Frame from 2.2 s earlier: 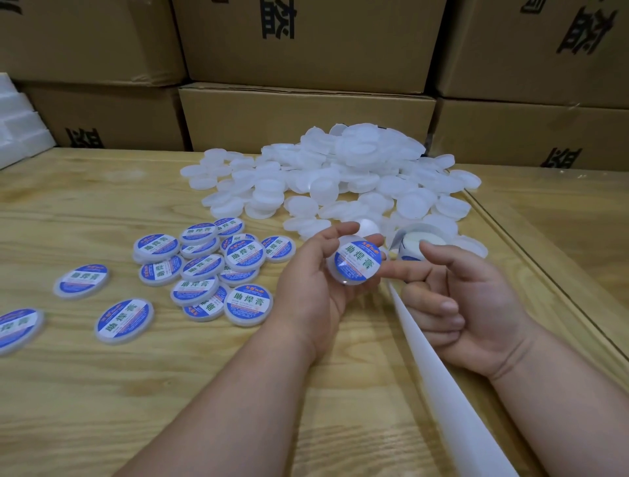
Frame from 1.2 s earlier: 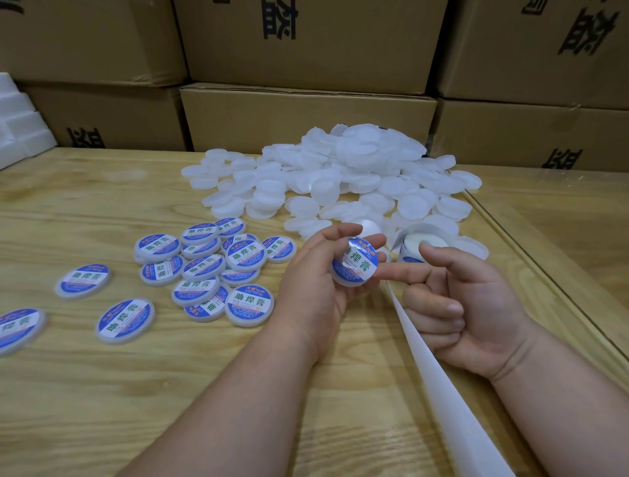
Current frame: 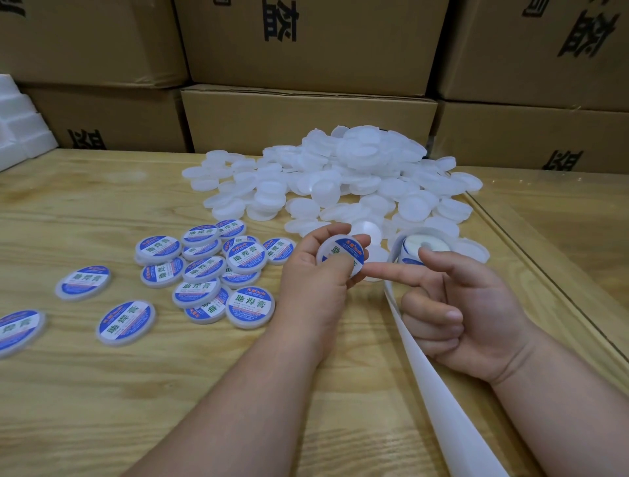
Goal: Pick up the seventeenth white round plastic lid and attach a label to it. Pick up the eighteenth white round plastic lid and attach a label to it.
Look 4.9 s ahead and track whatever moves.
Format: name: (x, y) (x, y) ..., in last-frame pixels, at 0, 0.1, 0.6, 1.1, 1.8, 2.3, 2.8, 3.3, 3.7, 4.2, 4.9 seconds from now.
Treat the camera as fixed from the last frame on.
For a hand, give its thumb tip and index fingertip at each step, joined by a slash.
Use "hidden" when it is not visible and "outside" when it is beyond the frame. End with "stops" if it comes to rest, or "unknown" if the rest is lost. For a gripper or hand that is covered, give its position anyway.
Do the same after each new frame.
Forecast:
white round plastic lid: (340, 256) (331, 252) (313, 241) (270, 247) (269, 273) stops
white round plastic lid: hidden hidden (335, 249) (335, 249) (330, 249) (340, 256) (345, 256) (351, 256) (374, 271) (368, 272) (360, 266)
round blue and white label: (343, 255) (332, 251) (313, 240) (270, 246) (269, 272) stops
left hand: (354, 258)/(350, 229) (358, 247)/(340, 224) (311, 217)/(312, 214) (302, 234)/(222, 239) (364, 285)/(367, 244) (362, 284)/(363, 242) (365, 284)/(363, 241) (365, 238)/(370, 235) (410, 271)/(402, 259) (394, 269)/(395, 252) (378, 261)/(385, 246)
right hand: (423, 253)/(361, 272) (426, 252)/(364, 267) (429, 248)/(373, 254) (429, 252)/(408, 253) (406, 251)/(405, 279) (385, 304)/(392, 313) (384, 294)/(394, 305) (412, 285)/(421, 303) (408, 276)/(399, 285) (394, 274)/(392, 286) (386, 288)/(396, 289)

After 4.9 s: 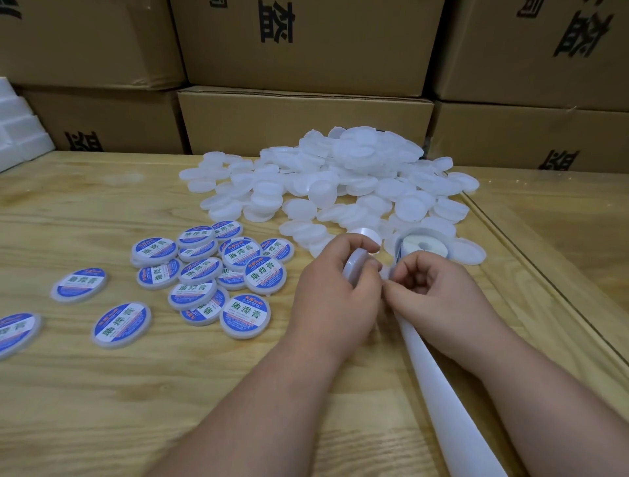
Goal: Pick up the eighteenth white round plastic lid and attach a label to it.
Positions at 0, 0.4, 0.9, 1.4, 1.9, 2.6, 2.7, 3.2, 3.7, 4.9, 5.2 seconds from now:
white round plastic lid: (355, 267) (357, 268) (359, 267) (317, 253) (332, 259) (339, 251) (342, 254) (353, 261) (350, 261) (284, 236) (250, 240)
round blue and white label: hidden hidden hidden (354, 258) (371, 267) (379, 250) (370, 256) (355, 261) (351, 260) (284, 235) (249, 239)
left hand: (373, 261)/(381, 246) (373, 270)/(383, 251) (392, 266)/(386, 252) (331, 258)/(341, 238) (348, 266)/(361, 247) (321, 231)/(348, 223) (322, 231)/(356, 227) (341, 250)/(365, 234) (347, 268)/(364, 237) (313, 230)/(324, 228) (271, 218)/(295, 221)
right hand: (382, 289)/(392, 289) (388, 273)/(389, 285) (392, 269)/(386, 263) (414, 278)/(413, 261) (389, 273)/(383, 267) (419, 266)/(390, 258) (419, 272)/(378, 260) (422, 274)/(364, 271) (424, 274)/(365, 271) (435, 259)/(390, 243) (431, 258)/(390, 244)

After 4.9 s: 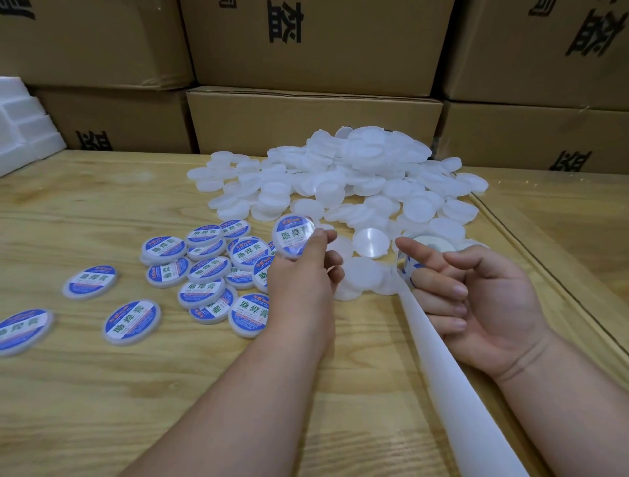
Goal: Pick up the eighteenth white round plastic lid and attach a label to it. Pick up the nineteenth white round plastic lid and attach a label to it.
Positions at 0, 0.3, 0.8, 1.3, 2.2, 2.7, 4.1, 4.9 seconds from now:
white round plastic lid: (294, 236) (260, 240) (259, 282) stops
white round plastic lid: (363, 272) (363, 272) (363, 272) (372, 274) (356, 259) (335, 241) (364, 266) (366, 268)
round blue and white label: (294, 235) (259, 239) (258, 280) stops
left hand: (322, 230)/(333, 228) (280, 218)/(303, 221) (345, 239)/(346, 229) (376, 281)/(366, 246) (361, 265)/(368, 225) (348, 234)/(353, 218) (394, 264)/(394, 249) (389, 264)/(392, 254)
right hand: (446, 261)/(400, 244) (442, 259)/(400, 245) (441, 255)/(401, 243) (442, 251)/(457, 266) (396, 291)/(400, 300) (419, 293)/(437, 302) (390, 279)/(380, 274) (407, 283)/(383, 269)

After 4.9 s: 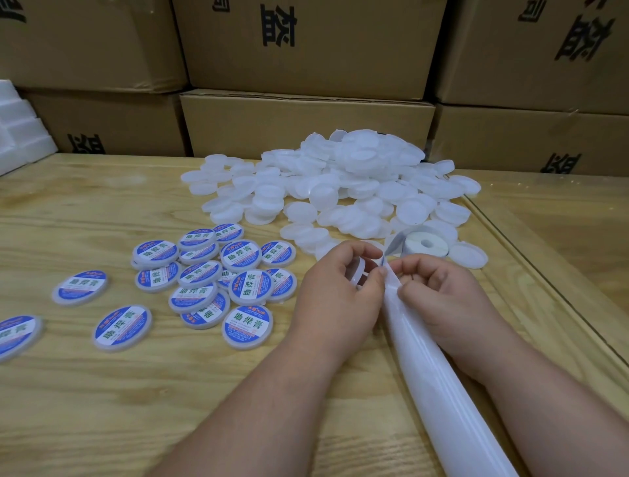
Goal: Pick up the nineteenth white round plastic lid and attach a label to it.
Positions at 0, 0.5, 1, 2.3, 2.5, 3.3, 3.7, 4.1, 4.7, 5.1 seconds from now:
white round plastic lid: (358, 271) (326, 259) (330, 260) (339, 264) (340, 263) (344, 266) (353, 269) (357, 268) (346, 263) (335, 253)
round blue and white label: hidden (356, 256) (359, 256) (383, 260) (383, 256) (374, 257) (361, 269) (359, 268) (347, 262) (337, 253)
label roll with white backing strip: (426, 247) (418, 245) (415, 245) (413, 243) (412, 244) stops
left hand: (382, 267)/(384, 257) (337, 254)/(351, 244) (342, 257)/(357, 247) (359, 258)/(374, 249) (360, 253)/(375, 251) (330, 232)/(361, 237) (340, 255)/(361, 240) (351, 256)/(367, 242) (341, 275)/(359, 239) (350, 262)/(345, 224)
right hand: (399, 286)/(376, 272) (417, 286)/(406, 272) (403, 277)/(401, 258) (398, 265)/(401, 256) (396, 263)/(402, 259) (424, 260)/(386, 271) (411, 263)/(376, 282) (404, 265)/(372, 283) (407, 264)/(365, 277) (405, 268)/(358, 269)

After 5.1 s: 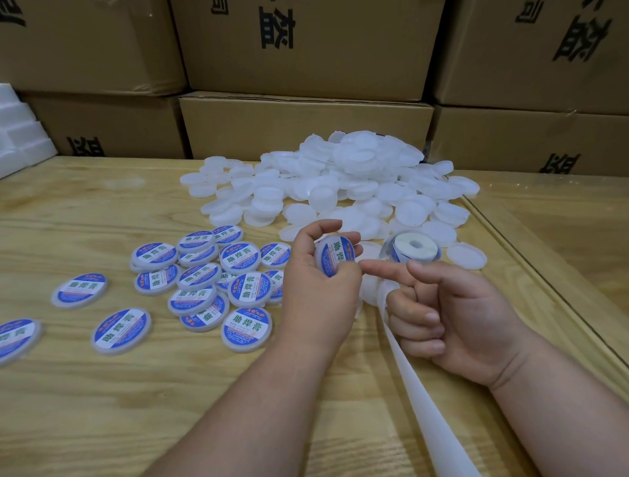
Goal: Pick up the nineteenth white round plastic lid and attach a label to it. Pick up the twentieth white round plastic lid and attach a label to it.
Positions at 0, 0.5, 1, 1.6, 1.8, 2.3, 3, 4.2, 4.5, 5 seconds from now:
white round plastic lid: (334, 255) (309, 248) (261, 255) (279, 271) stops
white round plastic lid: (347, 307) (347, 307) (347, 307) hidden hidden hidden (353, 276) (373, 288) (371, 285) (363, 278)
round blue and white label: (336, 255) (309, 247) (261, 254) (279, 270) stops
left hand: (350, 264)/(343, 226) (297, 221)/(307, 215) (273, 238)/(218, 216) (339, 263)/(337, 213) (373, 298)/(376, 246) (369, 286)/(365, 240) (376, 249)/(370, 244) (390, 285)/(394, 274) (392, 277)/(386, 265) (384, 268)/(379, 258)
right hand: (403, 270)/(357, 271) (416, 250)/(441, 275) (414, 252)/(440, 275) (413, 253)/(441, 278) (414, 250)/(439, 276) (417, 243)/(423, 276) (392, 257)/(386, 279) (398, 277)/(379, 265) (392, 280)/(391, 287) (395, 292)/(374, 280)

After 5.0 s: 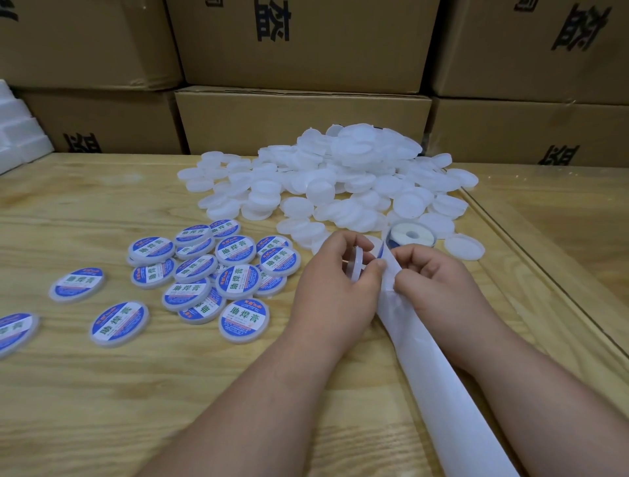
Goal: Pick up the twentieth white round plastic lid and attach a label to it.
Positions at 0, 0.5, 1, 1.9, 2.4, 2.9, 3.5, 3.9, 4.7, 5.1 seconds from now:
white round plastic lid: (357, 265) (327, 252) (296, 248) (331, 254) (337, 260) (334, 253) (349, 257) (347, 258) (327, 244) (324, 240)
round blue and white label: hidden (352, 248) (336, 238) (373, 254) (387, 237) (364, 249) (353, 255) (351, 256) (329, 243) (325, 239)
left hand: (381, 259)/(376, 248) (341, 251)/(352, 237) (314, 248)/(328, 229) (351, 258)/(362, 247) (333, 236)/(347, 233) (318, 224)/(346, 222) (341, 236)/(356, 230) (346, 225)/(360, 230) (356, 227)/(346, 216) (307, 212)/(337, 239)
right hand: (392, 282)/(371, 270) (407, 281)/(385, 252) (408, 267)/(396, 250) (389, 260)/(388, 253) (401, 249)/(410, 257) (407, 242)/(380, 258) (401, 247)/(368, 264) (401, 247)/(365, 262) (411, 243)/(362, 243) (411, 242)/(375, 242)

